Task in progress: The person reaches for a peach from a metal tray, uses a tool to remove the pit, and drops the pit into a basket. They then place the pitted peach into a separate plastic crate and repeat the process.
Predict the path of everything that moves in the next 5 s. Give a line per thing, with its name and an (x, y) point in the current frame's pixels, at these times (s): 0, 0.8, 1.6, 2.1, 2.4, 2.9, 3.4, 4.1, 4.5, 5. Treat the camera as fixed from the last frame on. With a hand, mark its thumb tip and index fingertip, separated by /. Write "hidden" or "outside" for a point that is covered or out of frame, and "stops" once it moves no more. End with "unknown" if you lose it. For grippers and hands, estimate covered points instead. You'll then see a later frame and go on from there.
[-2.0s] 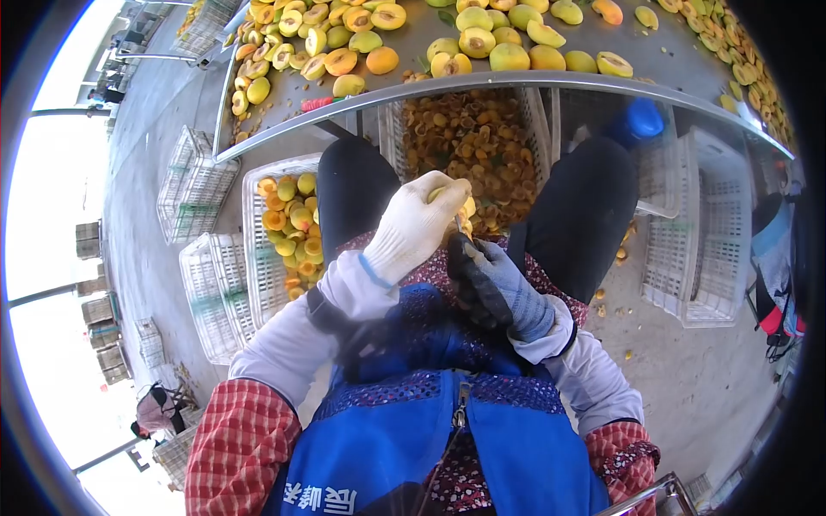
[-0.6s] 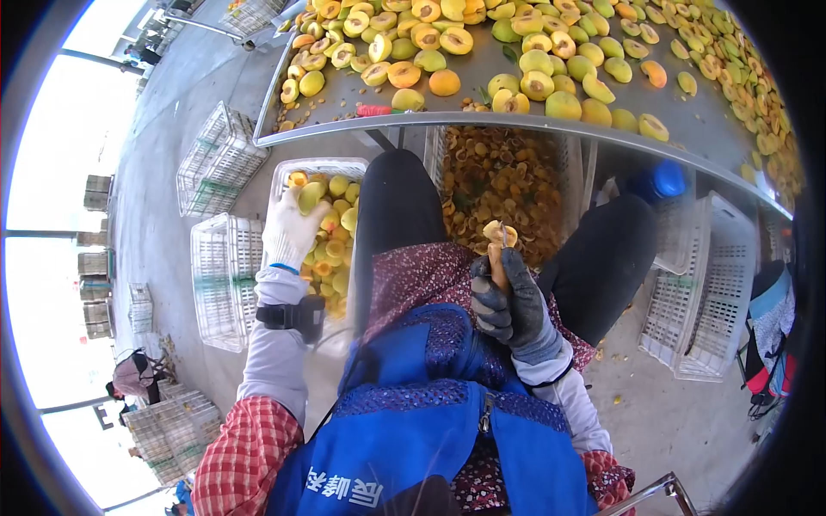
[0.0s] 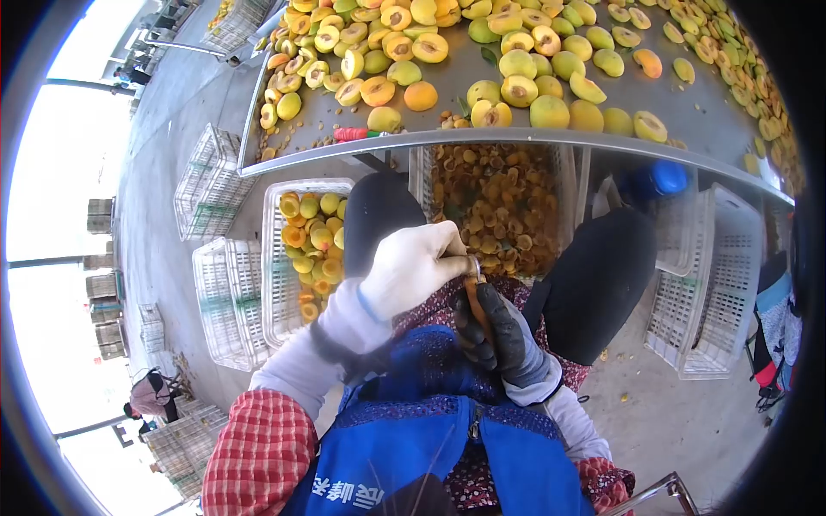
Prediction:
wooden-handled pitting tool: (475, 297) (523, 249) (512, 247) (522, 274) (486, 295) (480, 291) (488, 299) (483, 297) (491, 299) (486, 319)
yellow peach half: (385, 120) (391, 88) (488, 244) (466, 267) (472, 275) (472, 267) (481, 276) (483, 278) (488, 271) (489, 279)
left hand: (462, 264)/(452, 259) (403, 109)/(392, 87) (499, 281)/(479, 191) (454, 244)/(478, 246) (460, 254)/(478, 243) (452, 263)/(464, 233) (460, 283)/(473, 239) (471, 285)/(473, 246) (512, 261)/(514, 248) (483, 248)/(507, 259)
right hand: (488, 284)/(462, 306) (533, 233)/(507, 238) (503, 264)/(495, 235) (497, 298)/(512, 260) (478, 321)/(485, 297) (475, 320)/(482, 293) (476, 327)/(489, 285) (476, 330)/(484, 282) (494, 309)/(473, 302) (504, 302)/(483, 343)

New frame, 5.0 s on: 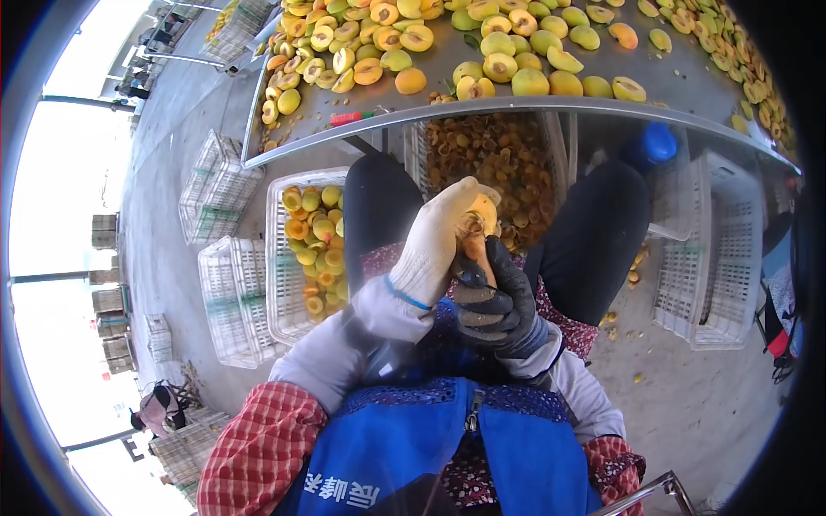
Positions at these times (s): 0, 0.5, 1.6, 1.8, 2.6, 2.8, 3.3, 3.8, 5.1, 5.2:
wooden-handled pitting tool: (478, 255) (482, 247) (473, 186) (487, 189) (461, 229) (463, 237) (478, 231) (476, 239) (481, 247) (487, 253)
yellow peach half: (478, 217) (288, 193) hidden hidden hidden hidden hidden hidden hidden hidden
orange peach half: (410, 81) (410, 81) (449, 163) (459, 169) (450, 207) (459, 205) (469, 200) (468, 207) (465, 200) (474, 199)
left hand: (467, 183)/(493, 199) (304, 186)/(288, 181) (438, 150)/(450, 125) (457, 174)/(444, 132) (422, 172)/(449, 178) (439, 179)/(456, 178) (477, 177)/(487, 180) (469, 183)/(481, 190) (482, 186)/(491, 186) (491, 193)/(500, 195)
right hand: (495, 241)/(476, 277) (503, 234)/(454, 241) (467, 213)/(471, 189) (473, 210)/(481, 182) (452, 249)/(462, 229) (455, 261)/(461, 235) (467, 249)/(470, 216) (460, 263)/(455, 239) (469, 257)/(454, 246) (472, 254)/(457, 259)

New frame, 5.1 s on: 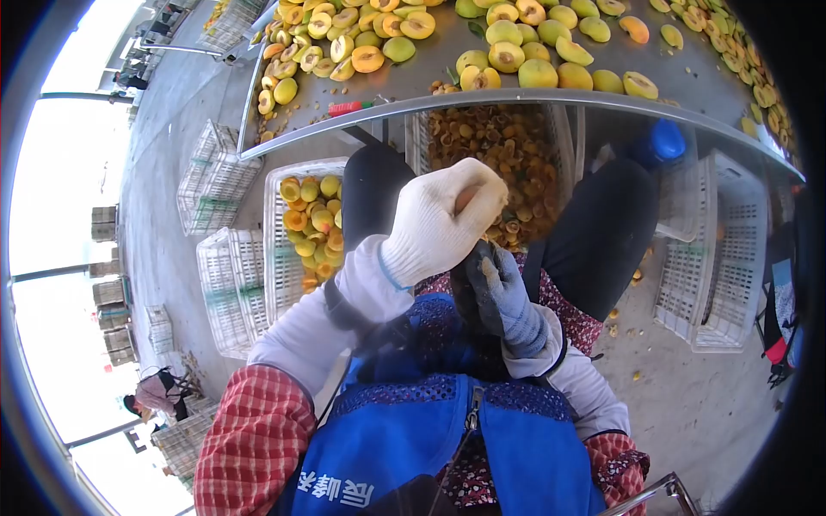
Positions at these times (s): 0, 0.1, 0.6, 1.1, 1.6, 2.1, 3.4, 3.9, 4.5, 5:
wooden-handled pitting tool: (485, 250) (491, 256) (467, 244) (438, 246) (429, 257) (432, 249) (521, 179) (498, 162) (482, 195) (451, 224)
orange peach half: (470, 201) (479, 201) (469, 207) (437, 211) (428, 219) (395, 213) hidden hidden hidden hidden
green-skinned peach half: hidden hidden hidden hidden hidden hidden (451, 38) (470, 170) (438, 199) (428, 209)
left hand: (489, 188)/(498, 188) (498, 196)/(507, 198) (454, 170)/(484, 191) (418, 180)/(446, 193) (409, 186)/(434, 200) (374, 184)/(399, 194) (457, 51)/(460, 34) (458, 201)/(481, 147) (426, 192)/(432, 181) (405, 177)/(436, 174)
right hand: (472, 261)/(457, 248) (475, 258)/(460, 262) (486, 224)/(451, 250) (453, 227)/(438, 263) (443, 236)/(424, 273) (452, 244)/(427, 275) (528, 174)/(504, 182) (496, 162)/(472, 182) (451, 211)/(456, 183) (446, 245)/(465, 232)

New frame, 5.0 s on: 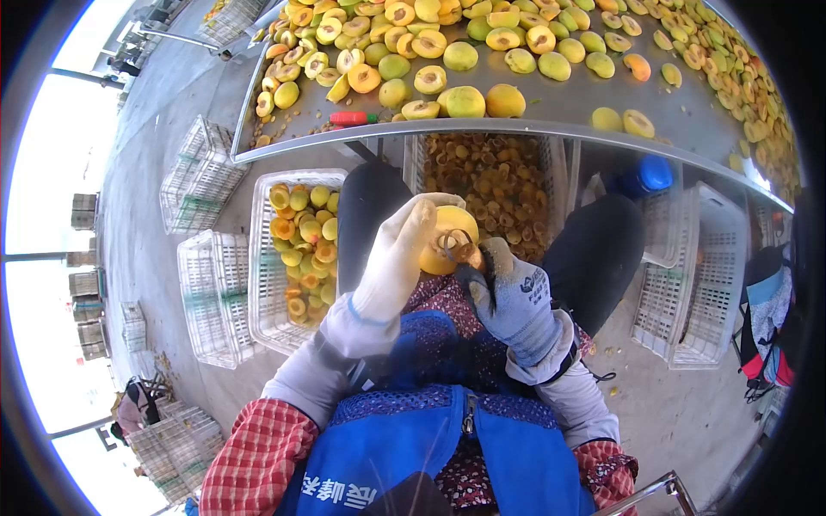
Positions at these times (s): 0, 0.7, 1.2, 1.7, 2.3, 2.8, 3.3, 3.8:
wooden-handled pitting tool: (469, 254) (472, 258) (466, 255) (460, 279) (469, 287) (455, 291) (454, 295) (476, 268)
green-skinned peach half: (448, 239) (457, 229) (454, 219) (456, 226) (468, 241) (460, 254) (461, 259) (337, 232)
left hand: (430, 206)/(456, 204) (454, 224)/(457, 206) (453, 219)/(455, 195) (478, 225)/(475, 207) (476, 234)/(487, 229) (451, 229)/(470, 237) (457, 246)/(476, 247) (311, 213)/(330, 202)
right hand: (462, 274)/(481, 262) (461, 284)/(472, 250) (457, 278)/(447, 251) (473, 262)/(444, 282) (481, 265)/(458, 297) (470, 270)/(447, 305) (464, 272)/(446, 308) (489, 249)/(461, 275)

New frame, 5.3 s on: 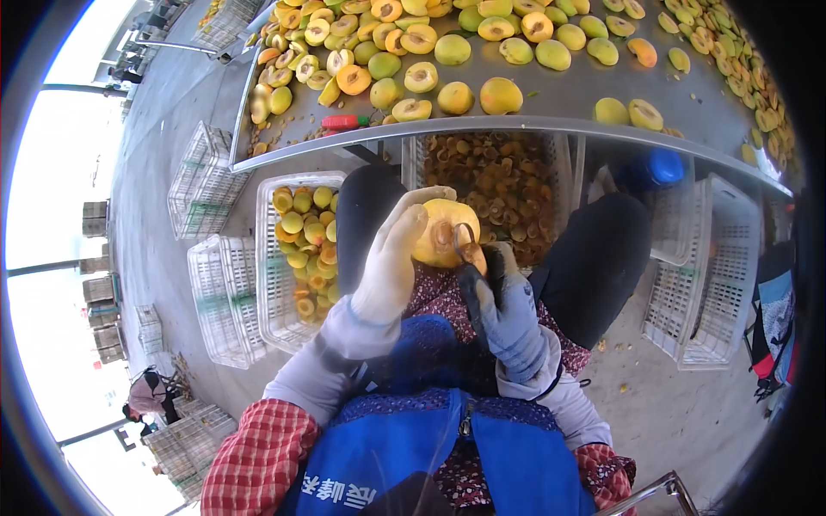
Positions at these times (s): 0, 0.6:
wooden-handled pitting tool: (472, 254) (468, 281)
large yellow-green peach half: (445, 232) (445, 267)
left hand: (419, 210)/(449, 199) (449, 244)/(460, 239)
right hand: (468, 276)/(474, 254) (457, 301)/(472, 289)

